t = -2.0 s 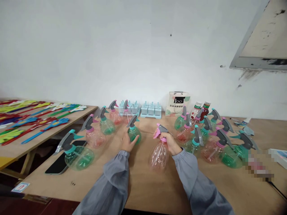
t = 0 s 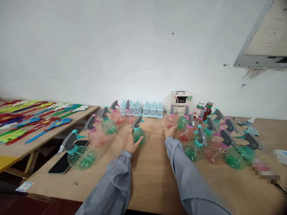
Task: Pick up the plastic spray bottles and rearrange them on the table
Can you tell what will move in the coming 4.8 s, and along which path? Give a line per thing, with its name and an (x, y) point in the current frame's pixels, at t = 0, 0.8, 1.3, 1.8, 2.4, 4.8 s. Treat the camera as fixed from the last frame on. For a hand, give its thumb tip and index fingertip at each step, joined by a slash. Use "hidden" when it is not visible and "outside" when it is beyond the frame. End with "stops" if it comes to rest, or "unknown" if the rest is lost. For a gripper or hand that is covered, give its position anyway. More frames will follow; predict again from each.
green spray bottle: (138, 133) (159, 147) (160, 147) (163, 151) (165, 156) (162, 147)
pink spray bottle: (129, 114) (129, 114) (129, 115) (136, 132) (140, 137) (140, 137)
left hand: (141, 136)/(133, 127) (136, 123)/(129, 119) (134, 116)/(129, 112) (141, 136)/(135, 128) (143, 142)/(137, 132) (143, 141)/(138, 132)
right hand: (164, 123)/(176, 124) (155, 146)/(169, 131) (156, 140)/(167, 128) (163, 133)/(159, 127) (163, 137)/(156, 132) (162, 131)/(161, 130)

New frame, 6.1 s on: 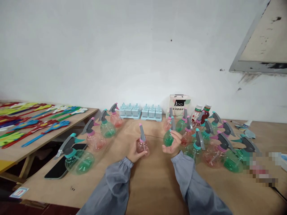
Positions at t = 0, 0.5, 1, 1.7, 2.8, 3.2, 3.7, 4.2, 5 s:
pink spray bottle: (143, 145) (157, 154) (161, 158) (161, 158) (156, 153) (159, 154) (178, 154) (176, 151) (176, 151)
green spray bottle: (78, 159) (78, 159) (87, 159) (137, 139) (137, 141) (138, 142) (138, 142) (139, 143) (147, 149)
left hand: (146, 151)/(142, 139) (115, 147)/(99, 146) (99, 153)/(90, 154) (143, 142)/(136, 135) (142, 143)/(136, 134) (142, 143)/(136, 135) (143, 143)/(136, 135) (138, 142)/(135, 136) unknown
right hand: (159, 142)/(169, 131) (153, 147)/(148, 136) (156, 139)/(153, 138) (158, 143)/(156, 142) (158, 138)/(156, 138) (159, 140)/(158, 142) (173, 141)/(177, 135) (172, 151)/(189, 145) (143, 138)/(143, 129)

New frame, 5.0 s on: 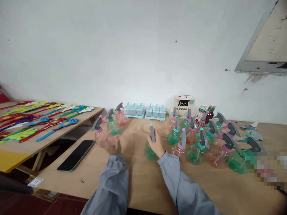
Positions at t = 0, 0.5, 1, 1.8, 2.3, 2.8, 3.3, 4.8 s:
green spray bottle: (152, 147) (152, 161) (149, 157) (151, 154) (150, 152) (152, 149) (154, 140) (159, 120)
pink spray bottle: (101, 134) (102, 134) (125, 135) (132, 139) (133, 140) (133, 140) (134, 140) (145, 139)
right hand: (148, 136)/(148, 128) (148, 142)/(144, 141) (152, 138)/(149, 135) (154, 135)/(151, 134) (153, 134)/(151, 130) (153, 132)/(151, 130) (149, 133)/(156, 126) (143, 137)/(152, 128)

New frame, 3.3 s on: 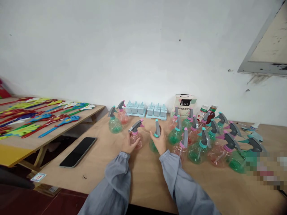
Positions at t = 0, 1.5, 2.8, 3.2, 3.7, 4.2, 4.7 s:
green spray bottle: (157, 139) (162, 118) stops
pink spray bottle: (136, 138) (146, 137) (154, 152) (156, 156) (153, 157) (151, 152) (150, 149)
green spray bottle: (115, 123) (115, 123) (130, 134) (134, 138) stops
left hand: (139, 138)/(134, 132) (149, 146)/(145, 136) (135, 135)/(126, 130) (138, 140)/(130, 133) stops
right hand: (151, 131)/(157, 124) (145, 135)/(154, 126) (152, 131)/(147, 132) (156, 134)/(154, 135) (156, 136)/(154, 135) (153, 134)/(152, 134) (151, 132)/(152, 133)

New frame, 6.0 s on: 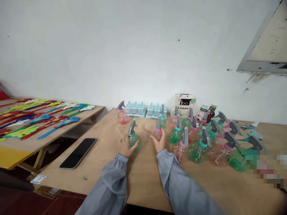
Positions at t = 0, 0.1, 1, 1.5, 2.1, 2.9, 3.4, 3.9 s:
pink spray bottle: (158, 132) (160, 131) (161, 123) stops
green spray bottle: (134, 139) (133, 139) (143, 141) (153, 143) (150, 150) (151, 153) (150, 151) (148, 149)
left hand: (137, 140)/(130, 133) (137, 140)/(130, 132) (141, 145)/(141, 137) (140, 141)/(139, 137) (140, 142)/(140, 140) (133, 136)/(132, 133) unknown
right hand: (151, 135)/(160, 128) (153, 133)/(162, 127) (138, 138)/(145, 125) (151, 131)/(149, 125) (155, 130)/(153, 128) (153, 133)/(149, 129) (153, 132)/(151, 130) (153, 131)/(151, 131)

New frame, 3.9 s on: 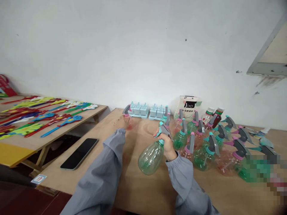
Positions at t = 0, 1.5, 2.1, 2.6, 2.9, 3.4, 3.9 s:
green spray bottle: (152, 155) (166, 152) stops
pink spray bottle: (127, 121) (141, 147) (143, 146) (150, 154) (150, 155) (151, 164) (156, 169)
left hand: (129, 118)/(126, 117) (143, 144)/(135, 134) (149, 133)/(147, 134) (149, 137)/(146, 139) (146, 141)/(149, 132) (147, 145)/(149, 141) (149, 146)/(151, 143)
right hand: (158, 135)/(155, 136) (162, 150)/(173, 139) (169, 169)/(166, 166) (168, 167)/(164, 166) (169, 165)/(164, 164) (169, 165)/(165, 163) (172, 164)/(168, 160)

